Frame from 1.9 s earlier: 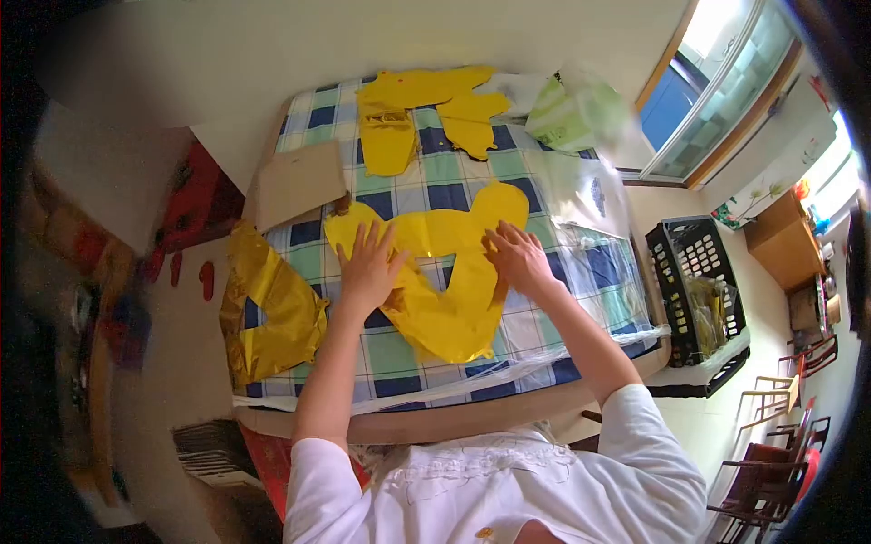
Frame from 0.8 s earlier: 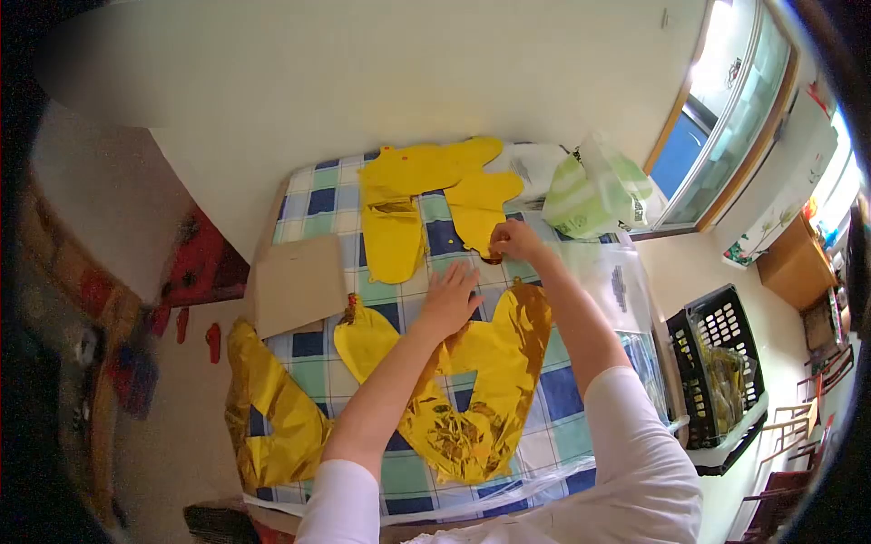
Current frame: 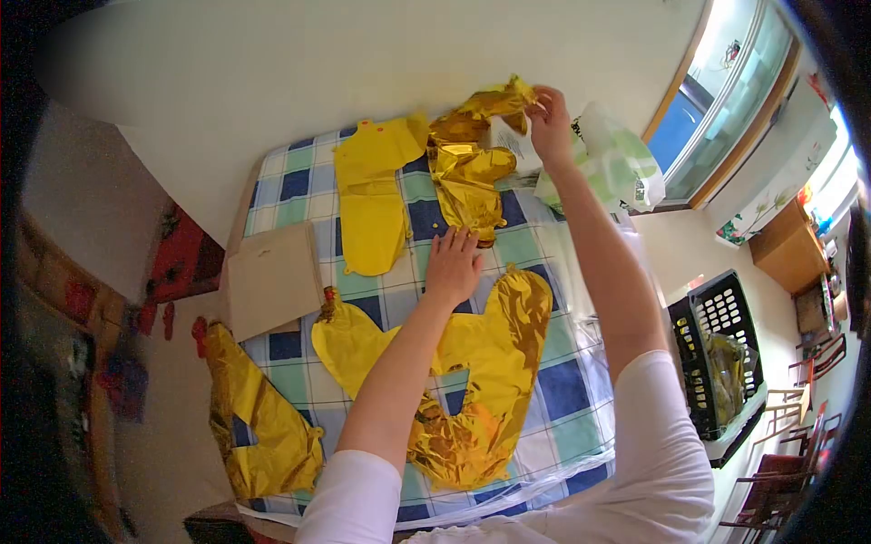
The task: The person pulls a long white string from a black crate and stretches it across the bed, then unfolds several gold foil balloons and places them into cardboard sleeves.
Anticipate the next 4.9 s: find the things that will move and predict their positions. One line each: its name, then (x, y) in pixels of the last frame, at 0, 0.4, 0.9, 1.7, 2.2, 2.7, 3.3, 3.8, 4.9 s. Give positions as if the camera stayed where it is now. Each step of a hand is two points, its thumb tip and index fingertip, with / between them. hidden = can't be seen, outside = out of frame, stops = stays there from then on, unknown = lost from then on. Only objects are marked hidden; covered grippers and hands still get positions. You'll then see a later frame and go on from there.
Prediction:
wide gold foil balloon: (470, 156) (474, 146) (559, 208) (463, 373) (465, 367) (468, 361) (468, 362) (460, 369) (460, 369)
left hand: (478, 257)/(472, 231) (479, 256)/(473, 232) (454, 262)/(449, 237) (398, 395)/(387, 366) (395, 393)/(383, 364) (457, 432)/(459, 399) (475, 468)/(479, 433) (454, 446)/(452, 412) (365, 252)/(363, 252)
right hand: (532, 106)/(531, 94) (564, 77)/(560, 66) (603, 271)/(595, 255) (459, 414)/(444, 390) (460, 389)/(451, 363) (462, 390)/(451, 365) (463, 391)/(452, 364) (462, 393)/(450, 369) (383, 253)/(380, 246)

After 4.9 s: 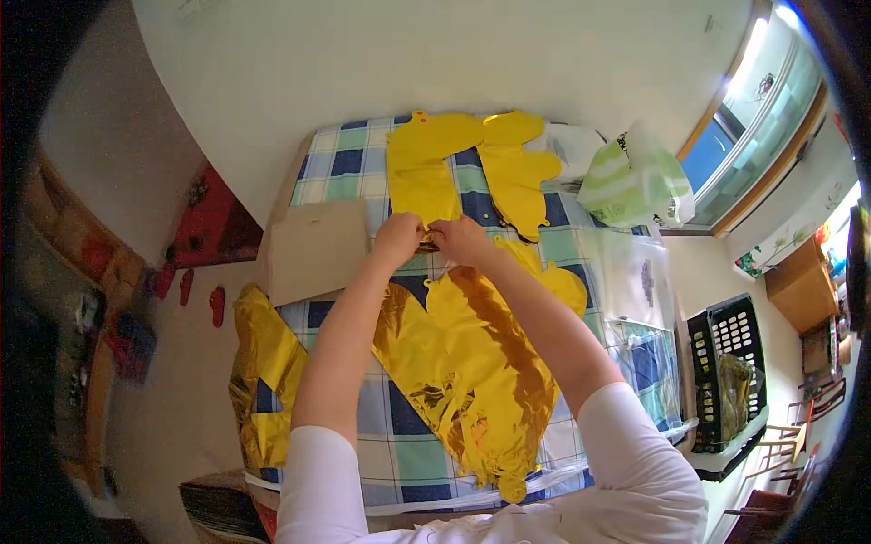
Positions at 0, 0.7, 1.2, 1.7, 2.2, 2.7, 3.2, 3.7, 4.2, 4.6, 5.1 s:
long gold foil balloon: (423, 174) (424, 177) (423, 171) (427, 160) (462, 117) (699, 121) (589, 212) (578, 231) (513, 355) (495, 360) (500, 367)
left hand: (418, 232)/(416, 232) (420, 248)/(417, 246) (427, 211)/(424, 212) (443, 226)/(439, 201) (449, 205)/(423, 173) (446, 193)/(419, 169) (481, 173)/(485, 143) (613, 155)/(590, 134) (498, 463)/(530, 457) (473, 449)/(493, 438) (476, 446)/(495, 432)
right hand: (436, 235)/(433, 229) (449, 206)/(451, 209) (438, 217)/(445, 217) (458, 179)/(458, 173) (576, 85)/(567, 80) (823, 202)/(821, 164) (698, 137)/(693, 120) (608, 312)/(641, 241) (551, 270)/(543, 249) (547, 349)/(544, 322) (549, 370)/(546, 352)

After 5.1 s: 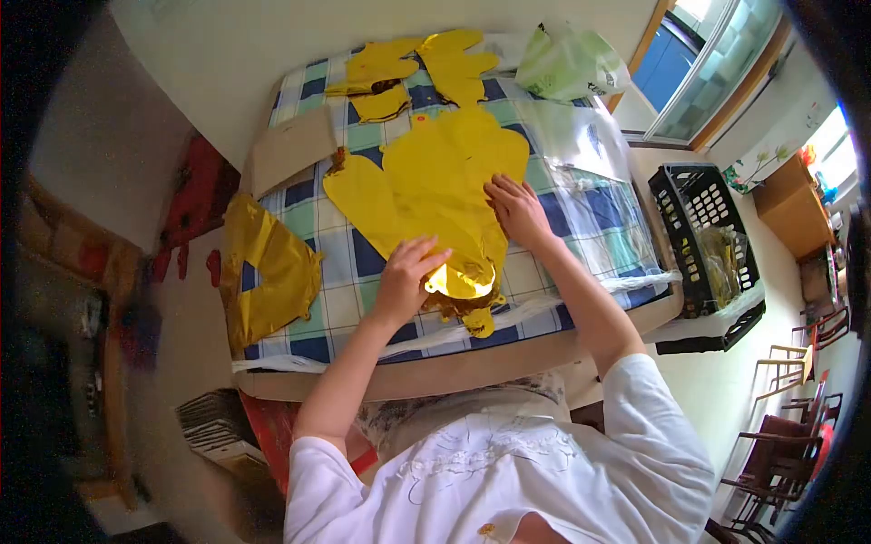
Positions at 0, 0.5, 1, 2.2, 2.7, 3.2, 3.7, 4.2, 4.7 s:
left hand: (432, 272)/(447, 251) (431, 293)/(448, 271) (466, 252)/(459, 215) (469, 250)/(458, 212) (473, 254)/(464, 216) (457, 236)/(443, 205) (459, 237)/(456, 214) stops
right hand: (496, 202)/(490, 185) (495, 203)/(491, 185) (496, 203)/(490, 186) (495, 208)/(491, 184) (493, 208)/(491, 184) (478, 214)/(472, 196) (482, 225)/(477, 196) (496, 132)/(511, 127) (496, 116)/(498, 118)

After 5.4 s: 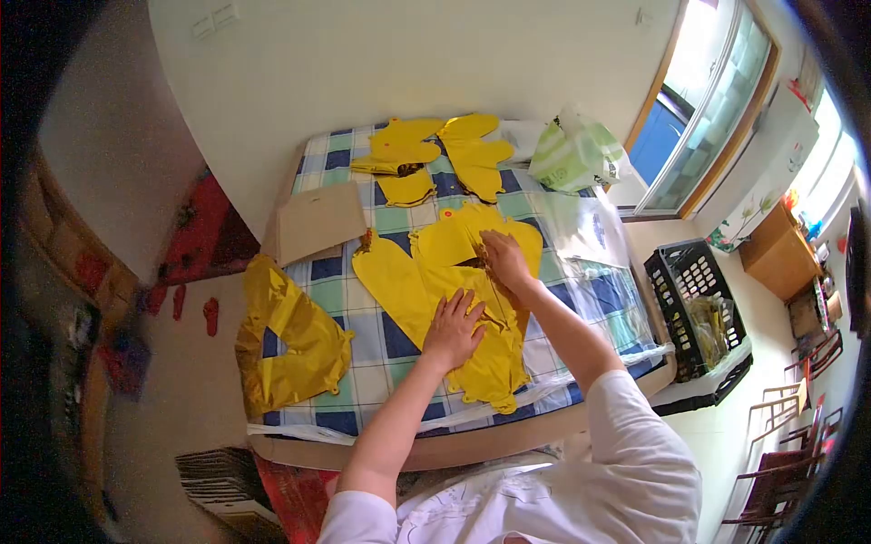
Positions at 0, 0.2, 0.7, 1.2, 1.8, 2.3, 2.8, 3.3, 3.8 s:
gold foil letter A balloon: (397, 286) (397, 286) (397, 286) (397, 286) (397, 286) (397, 286) (455, 306) stops
wide gold foil balloon: (495, 381) (495, 381) (491, 311) (486, 313) (486, 313) (488, 313) (493, 343) stops
right hand: (482, 251)/(479, 236) (479, 252)/(481, 234) (486, 214)/(492, 214) (471, 229)/(469, 216) (474, 242)/(475, 235) (470, 247)/(467, 236) (532, 262)/(543, 267) (511, 258)/(507, 246) (491, 284)/(484, 262)

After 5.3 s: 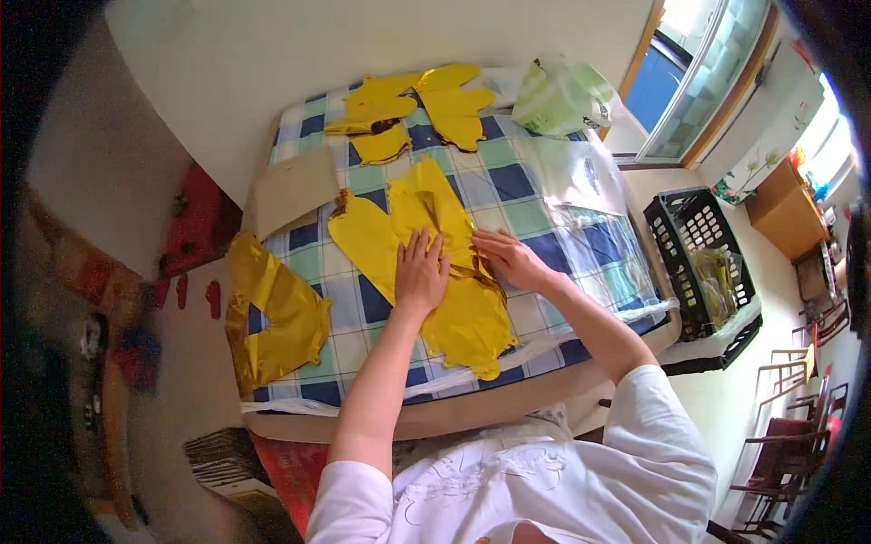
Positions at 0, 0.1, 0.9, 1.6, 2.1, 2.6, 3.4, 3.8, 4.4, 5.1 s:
gold foil letter A balloon: (429, 272) (430, 272) (432, 274) (424, 267) (438, 265) (448, 269) stops
left hand: (447, 256)/(437, 235) (447, 257)/(437, 235) (447, 259)/(437, 236) (377, 241)/(370, 242) (379, 214)/(401, 204) (431, 248)/(424, 227) (421, 281)/(411, 250) unknown
right hand: (489, 258)/(477, 244) (493, 262)/(480, 248) (486, 253)/(470, 236) (457, 244)/(446, 225) (456, 247)/(446, 226) (458, 245)/(450, 225) (439, 234)/(434, 213) stops

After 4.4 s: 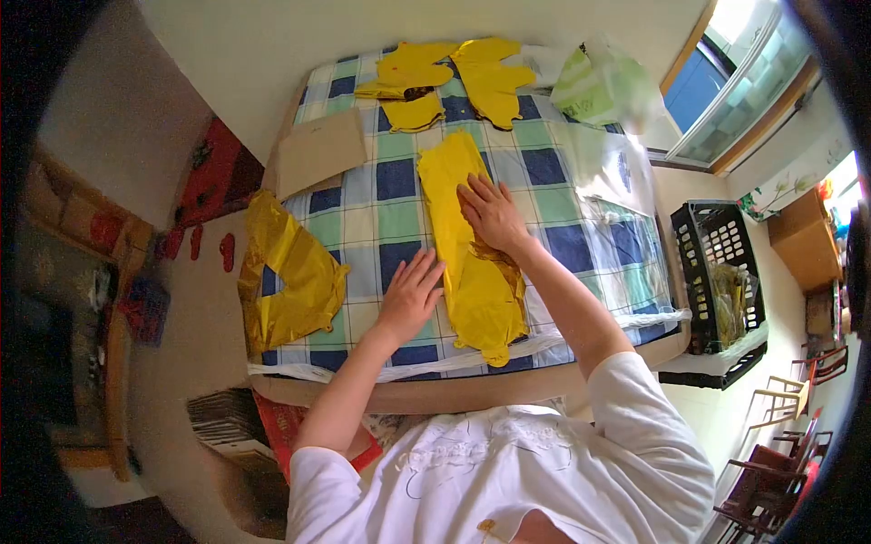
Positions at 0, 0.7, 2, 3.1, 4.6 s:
brown cardboard sheet: (320, 151) (320, 151) (320, 151) (320, 151) (473, 253)
left hand: (441, 294)/(441, 263) (449, 326)/(446, 288) (446, 223)/(433, 193) (412, 271)/(401, 227) (460, 283)/(458, 250)
right hand: (466, 209)/(464, 186) (467, 209)/(463, 187) (471, 207)/(469, 184) (470, 206)/(467, 183) (499, 235)/(508, 199)

